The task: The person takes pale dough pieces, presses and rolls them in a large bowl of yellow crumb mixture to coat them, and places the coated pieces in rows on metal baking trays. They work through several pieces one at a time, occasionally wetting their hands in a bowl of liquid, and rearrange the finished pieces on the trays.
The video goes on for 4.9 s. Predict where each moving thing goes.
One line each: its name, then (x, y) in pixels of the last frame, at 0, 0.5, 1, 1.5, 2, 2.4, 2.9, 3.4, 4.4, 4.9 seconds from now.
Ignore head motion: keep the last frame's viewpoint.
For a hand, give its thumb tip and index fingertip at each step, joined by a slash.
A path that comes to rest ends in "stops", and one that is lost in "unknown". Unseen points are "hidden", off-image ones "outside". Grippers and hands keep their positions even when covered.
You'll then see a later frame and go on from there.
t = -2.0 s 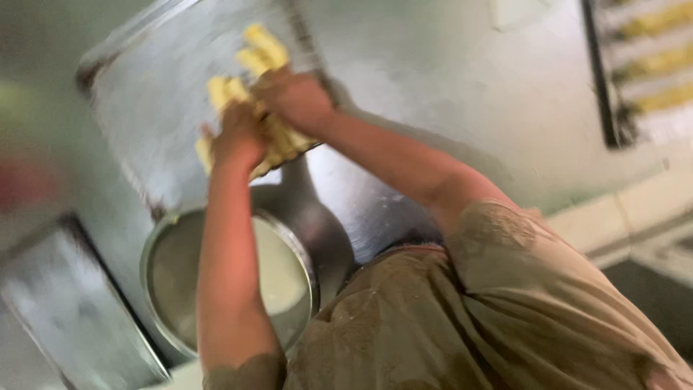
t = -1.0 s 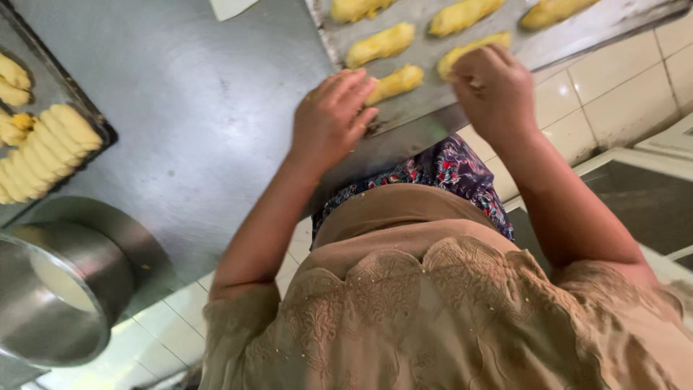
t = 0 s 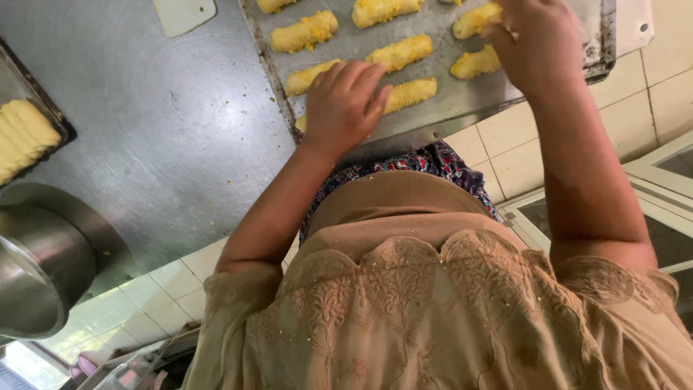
crumb-coated dough roll: (478, 63) (478, 63) (478, 63) (478, 63) (478, 63) (478, 63) (481, 67) (473, 35) hidden hidden
crumb-coated dough roll: (479, 21) (490, 23) (483, 24) (512, 20) (508, 23) (489, 48) (417, 32) (439, 34) (148, 77) outside
left hand: (387, 90)/(381, 67) (422, 74)/(423, 48) (460, 61)/(466, 32) (480, 44)/(484, 23) (476, 48)/(488, 15) (487, 50)/(491, 32) (435, 36)/(440, 29) (450, 37)/(468, 28) (134, 60)/(134, 51) outside
right hand: (503, 30)/(503, 18) (536, 20)/(536, 20) (509, 22)/(505, 15) outside (518, 45)/(530, 20) (518, 63)/(516, 29) (499, 91)/(497, 56) (486, 58)/(492, 32) unknown

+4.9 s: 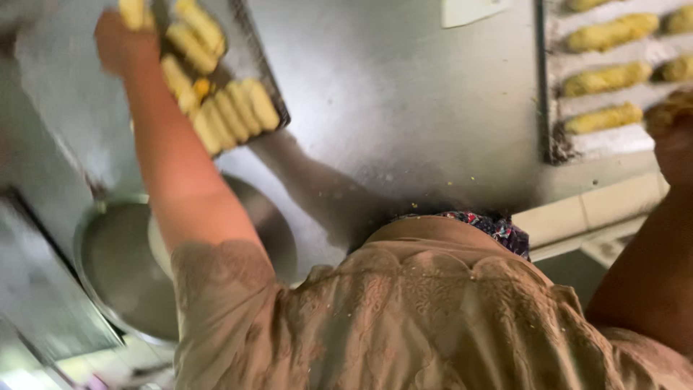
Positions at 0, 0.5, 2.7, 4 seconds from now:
right hand: (657, 105)/(631, 109) outside unknown

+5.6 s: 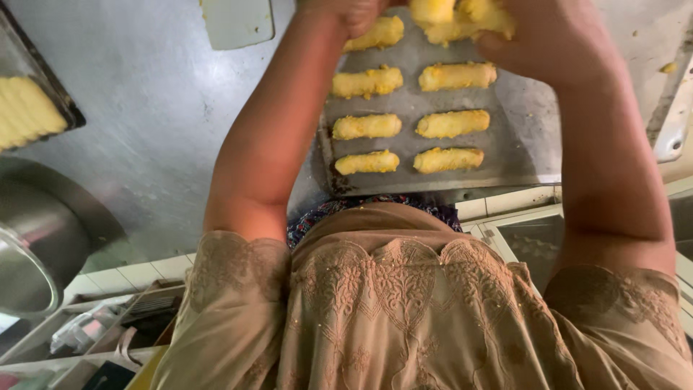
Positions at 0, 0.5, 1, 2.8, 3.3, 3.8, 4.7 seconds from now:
crumb-coated dough roll: (374, 34) (381, 28) (387, 24) hidden hidden hidden hidden
crumb-coated dough roll: (457, 76) (457, 76) (435, 86) hidden hidden hidden hidden
crumb-coated dough roll: (463, 27) (497, 19) (448, 46) hidden hidden hidden hidden
lump of yellow crumb mixture: hidden hidden hidden hidden hidden (97, 55) (122, 173)
right hand: (492, 39)/(495, 11) (492, 50)/(498, 14) (465, 82)/(452, 7) unknown

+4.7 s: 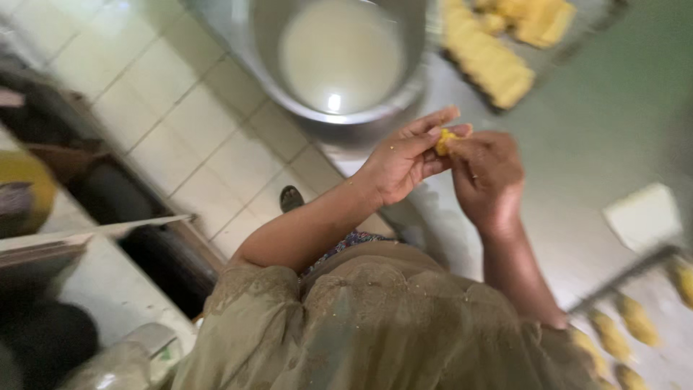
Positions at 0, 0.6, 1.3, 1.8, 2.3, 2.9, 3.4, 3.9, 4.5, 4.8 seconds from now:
crumb-coated dough roll: (638, 320) hidden hidden hidden hidden hidden hidden hidden (577, 281) (558, 276)
crumb-coated dough roll: hidden hidden hidden hidden hidden hidden hidden hidden (575, 344) (553, 338)
lump of yellow crumb mixture: (445, 142) outside outside outside outside (197, 47) hidden hidden hidden hidden
left hand: (432, 129)/(451, 114) outside outside outside outside outside/(235, 28) (300, 220)/(297, 240) (439, 342)/(432, 357) (568, 288)/(601, 273) (537, 277)/(560, 264)
right hand: (453, 150)/(451, 140) (234, 15)/outside outside unknown

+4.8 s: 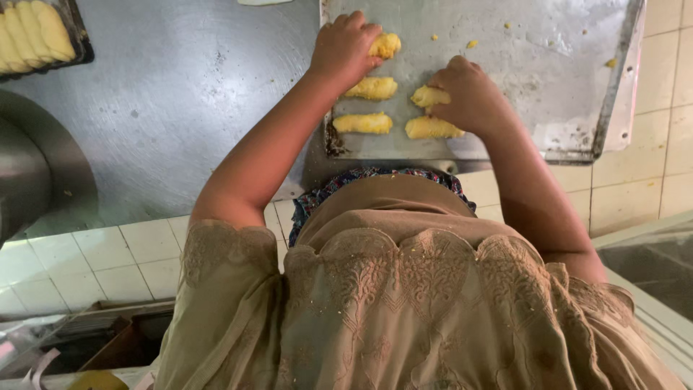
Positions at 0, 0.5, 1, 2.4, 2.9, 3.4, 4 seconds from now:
crumb-coated dough roll: (381, 46) (388, 59) (396, 73) hidden hidden hidden hidden
crumb-coated dough roll: (431, 96) (439, 65) (437, 120) hidden hidden hidden hidden
right hand: (433, 111)/(432, 82) (442, 82)/(442, 50) (443, 132)/(429, 100) unknown

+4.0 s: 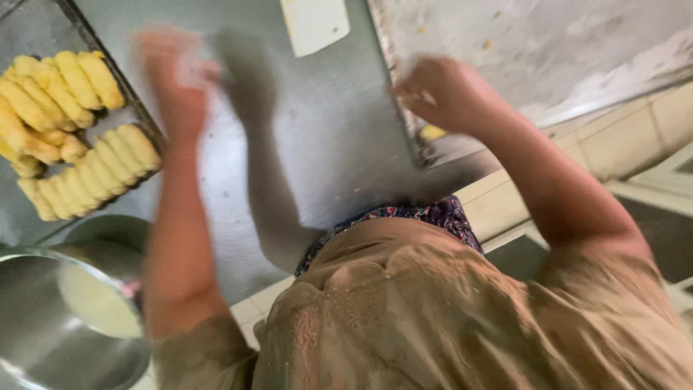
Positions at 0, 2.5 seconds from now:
left hand: (210, 67)/(187, 33) (254, 80)/(268, 59)
right hand: (397, 106)/(393, 88) (385, 120)/(387, 114)

